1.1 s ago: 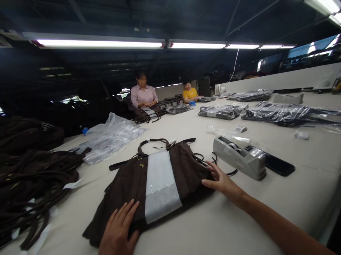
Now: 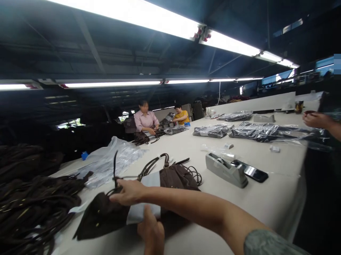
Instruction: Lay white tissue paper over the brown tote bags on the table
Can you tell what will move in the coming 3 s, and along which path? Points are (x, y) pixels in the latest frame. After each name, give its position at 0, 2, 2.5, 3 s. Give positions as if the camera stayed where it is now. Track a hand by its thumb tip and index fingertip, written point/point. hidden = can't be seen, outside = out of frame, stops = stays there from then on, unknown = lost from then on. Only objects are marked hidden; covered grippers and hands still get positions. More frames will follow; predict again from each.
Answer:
brown tote bag with white tissue band: (145, 195) (148, 200) (149, 194) (145, 202)
right hand: (109, 203)/(117, 186) (181, 185)/(181, 184) (176, 169)/(173, 172) unknown

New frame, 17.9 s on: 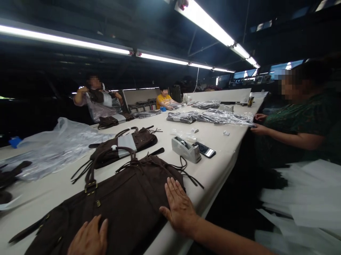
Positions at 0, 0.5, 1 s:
right hand: (160, 208)/(165, 185) (166, 185)/(166, 181) (167, 195)/(171, 180)

